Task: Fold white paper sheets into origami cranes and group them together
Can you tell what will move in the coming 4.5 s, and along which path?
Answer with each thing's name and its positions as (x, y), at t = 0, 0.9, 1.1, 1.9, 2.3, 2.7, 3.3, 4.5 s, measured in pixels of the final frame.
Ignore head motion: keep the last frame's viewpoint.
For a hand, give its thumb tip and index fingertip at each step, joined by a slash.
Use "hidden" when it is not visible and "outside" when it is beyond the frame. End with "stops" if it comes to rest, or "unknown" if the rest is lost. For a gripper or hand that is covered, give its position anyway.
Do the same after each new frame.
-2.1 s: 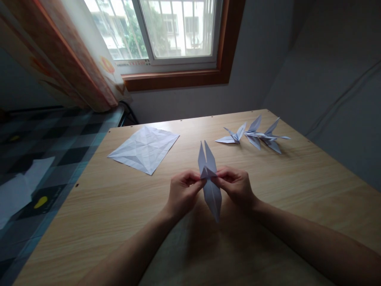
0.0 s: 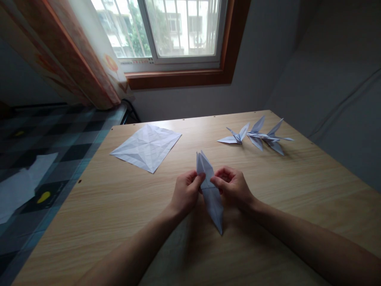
white origami crane: (209, 188) (211, 186) (216, 179) (207, 181) (208, 177) (208, 167) (211, 170) (214, 179)
left hand: (208, 174)/(208, 183) (212, 179)/(207, 176) (209, 176)/(198, 173) (204, 174)/(196, 168) (199, 179)/(202, 178) (210, 178)/(204, 179) (206, 176)/(204, 175) (212, 181)/(213, 183)
right hand: (210, 179)/(216, 182) (212, 181)/(218, 188) (217, 178)/(227, 187) (212, 182)/(205, 177) (213, 179)/(212, 178) (213, 177)/(218, 179) (212, 176)/(216, 180) (218, 168)/(220, 171)

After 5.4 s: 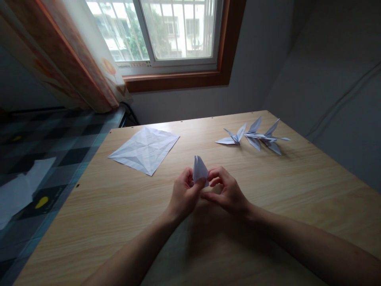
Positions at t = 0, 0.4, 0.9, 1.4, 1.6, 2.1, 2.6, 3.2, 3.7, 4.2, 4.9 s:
white origami crane: (200, 172) (202, 173) (205, 171) (205, 173) (206, 173) (204, 181) (209, 186) (209, 188) (207, 185) stops
left hand: (207, 178)/(201, 179) (210, 184)/(208, 181) (208, 184)/(202, 182) (205, 178)/(193, 176) (206, 180)/(195, 171) (209, 184)/(205, 173) (214, 191)/(216, 180) (215, 193)/(217, 184) (213, 187)/(212, 182) (214, 189)/(213, 184) (210, 184)/(208, 185)
right hand: (202, 193)/(209, 180) (200, 198)/(204, 181) (206, 188)/(210, 174) (211, 179)/(218, 169) (211, 180)/(217, 172) (211, 187)/(212, 177) (216, 183)/(214, 171) (216, 184)/(217, 180) (216, 179)/(219, 181) (214, 180)/(215, 184) (214, 180)/(210, 182)

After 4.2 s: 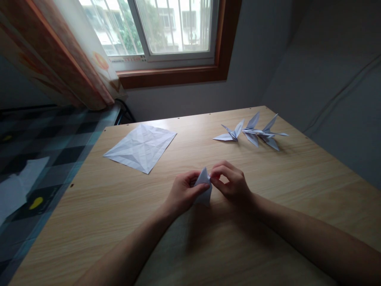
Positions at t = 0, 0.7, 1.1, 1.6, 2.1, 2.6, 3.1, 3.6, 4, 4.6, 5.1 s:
white origami crane: (204, 183) (201, 181) (200, 180) (198, 180) (201, 188) (203, 183) (205, 179) (206, 180) (206, 184) (206, 186) (205, 164)
left hand: (211, 186)/(211, 181) (207, 181)/(206, 182) (205, 180)/(205, 180) (206, 179)/(202, 185) (200, 173)/(204, 175) (200, 173)/(199, 186) (214, 192)/(203, 190) (208, 185)/(205, 195) (207, 186)/(202, 196) (205, 188)/(200, 196) (183, 167)/(183, 173)
right hand: (211, 177)/(212, 181) (211, 177)/(206, 179) (210, 178)/(208, 180) (210, 181)/(210, 181) (203, 182)/(205, 187) (202, 185)/(205, 186) (204, 194)/(212, 192) (209, 192)/(212, 190) (206, 197)/(212, 193) (207, 188)/(212, 193) (225, 159)/(226, 165)

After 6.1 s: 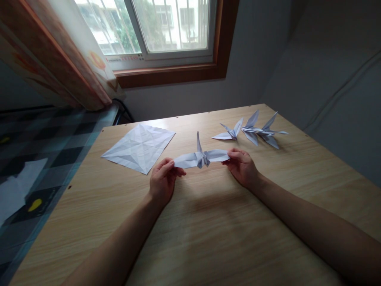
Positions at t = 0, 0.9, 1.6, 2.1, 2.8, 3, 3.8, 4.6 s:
white origami crane: (202, 159) (212, 160) (208, 166) (207, 168) (214, 164) (229, 152) (255, 141) (253, 141)
creased white paper sheet: (139, 145) (139, 145) (139, 145) (139, 145) (139, 145) (139, 145) (138, 146) (195, 174)
left hand: (176, 163)/(175, 166) (186, 164)/(181, 163) (187, 168)/(190, 165) (186, 170)/(188, 171) (187, 167)/(187, 171) (187, 167)/(187, 170) (160, 160)/(151, 152) (192, 179)/(192, 166)
right hand: (227, 153)/(229, 157) (231, 149)/(234, 156) (227, 156)/(232, 165) (228, 158)/(231, 166) (233, 152)/(238, 159) (249, 139)/(251, 146) (290, 130)/(295, 131) (211, 184)/(207, 166)

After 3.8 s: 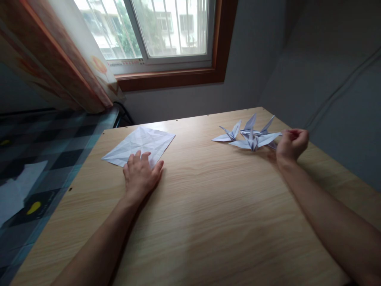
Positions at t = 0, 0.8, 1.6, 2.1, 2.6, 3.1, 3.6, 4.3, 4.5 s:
creased white paper sheet: (140, 148) (195, 175) (195, 178) (191, 178) (171, 149) (204, 169) (202, 173) (200, 166) (201, 167)
left hand: (160, 161)/(151, 154) (192, 180)/(191, 168) (180, 169)/(173, 156) (175, 162)/(168, 154) (163, 154)/(160, 152) (186, 182)/(183, 188) (184, 188)/(188, 179) (181, 170)/(173, 149) (195, 187)/(196, 166)
right hand: (287, 132)/(291, 133) (211, 185)/(207, 167) (209, 199)/(199, 177) (216, 196)/(200, 184) (218, 171)/(214, 157) (224, 164)/(240, 132) (225, 178)/(217, 172) (221, 165)/(222, 144) (220, 168)/(222, 143)

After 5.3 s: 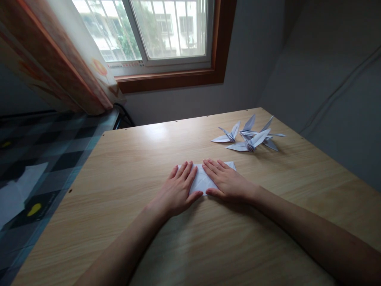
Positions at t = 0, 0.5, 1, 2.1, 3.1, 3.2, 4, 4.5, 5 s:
creased white paper sheet: (202, 179) (204, 179) (204, 178) (197, 173) (193, 173) (193, 173) (191, 172) (189, 170) (188, 170)
left hand: (202, 192)/(197, 168) (200, 192)/(191, 167) (198, 192)/(188, 166) (201, 199)/(205, 186) (198, 188)/(198, 188) (197, 188)/(198, 189) (196, 188)/(195, 190) (195, 187)/(198, 181) (197, 186)/(197, 186)
right hand: (205, 193)/(202, 167) (215, 192)/(211, 164) (221, 184)/(216, 161) (220, 191)/(218, 192) (216, 189)/(212, 188) (215, 190)/(213, 189) (213, 196)/(207, 191) (216, 179)/(208, 172) (213, 175)/(208, 173)

